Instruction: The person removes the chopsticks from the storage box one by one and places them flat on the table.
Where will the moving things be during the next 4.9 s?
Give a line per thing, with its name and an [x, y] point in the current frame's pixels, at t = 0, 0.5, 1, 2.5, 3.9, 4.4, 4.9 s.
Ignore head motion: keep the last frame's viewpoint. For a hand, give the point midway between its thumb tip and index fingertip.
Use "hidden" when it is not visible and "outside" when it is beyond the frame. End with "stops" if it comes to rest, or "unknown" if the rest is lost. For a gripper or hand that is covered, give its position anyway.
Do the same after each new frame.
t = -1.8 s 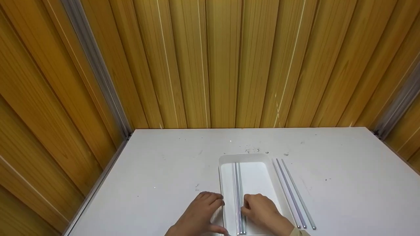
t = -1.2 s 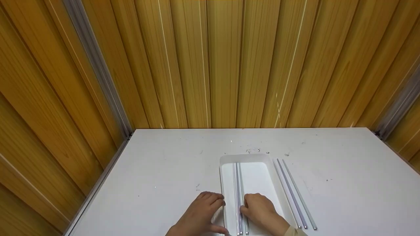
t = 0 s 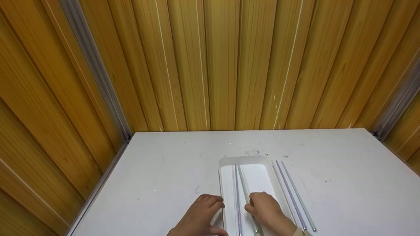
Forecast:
pale green chopstick: [248, 198] [257, 195] [266, 193] [280, 189] [297, 193] [301, 194] [304, 194]
right hand: [255, 210] [265, 206] [273, 204] [289, 202] [304, 206] [310, 207] [313, 208]

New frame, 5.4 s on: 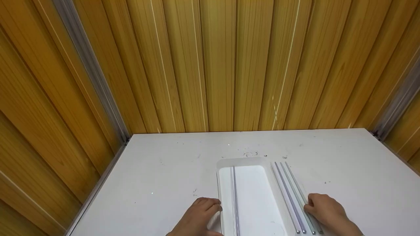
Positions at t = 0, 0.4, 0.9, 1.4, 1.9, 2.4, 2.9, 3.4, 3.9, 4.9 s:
right hand: [312, 211] [311, 211] [312, 211] [313, 207] [305, 202] [295, 200] [287, 199] [274, 202] [264, 206] [251, 213]

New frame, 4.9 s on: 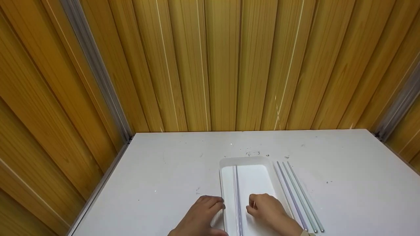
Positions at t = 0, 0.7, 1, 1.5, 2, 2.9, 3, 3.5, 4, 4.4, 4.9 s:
lavender chopstick: [239, 201] [239, 201] [239, 201] [240, 201] [241, 200] [252, 195] [254, 193] [264, 191] [271, 190] [278, 187] [285, 189]
right hand: [254, 211] [246, 216] [245, 215] [246, 216] [248, 215] [262, 209] [264, 208] [273, 207] [280, 204] [288, 202] [296, 202]

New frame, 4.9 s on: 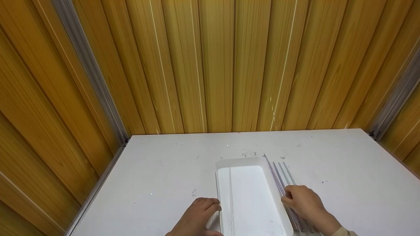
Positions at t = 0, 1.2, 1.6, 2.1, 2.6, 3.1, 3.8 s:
lavender chopstick: [281, 189] [301, 194] [306, 194] stops
right hand: [291, 203] [310, 206] [314, 206] [316, 208] [317, 209] [317, 206] [307, 198]

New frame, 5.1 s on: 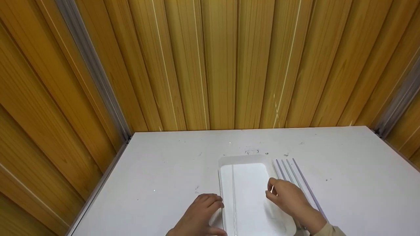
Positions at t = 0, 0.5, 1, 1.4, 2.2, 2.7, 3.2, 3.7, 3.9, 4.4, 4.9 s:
white chopstick: [234, 200] [234, 200] [234, 200] [234, 200] [234, 200] [235, 199] [239, 199] [248, 194] [252, 192] [263, 188] [271, 186]
right hand: [271, 195] [260, 201] [248, 208] [242, 211] [240, 213] [242, 211] [247, 211] [257, 207] [261, 204] [270, 200] [278, 197]

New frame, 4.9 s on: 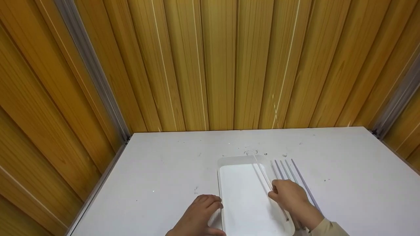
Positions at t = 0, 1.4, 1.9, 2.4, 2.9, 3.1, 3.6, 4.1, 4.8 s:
white chopstick: [270, 186] [296, 189] [303, 190] [308, 191] [312, 190] [314, 191] stops
right hand: [277, 197] [299, 197] [307, 198] [312, 199] [318, 199] [320, 200] [324, 202] stops

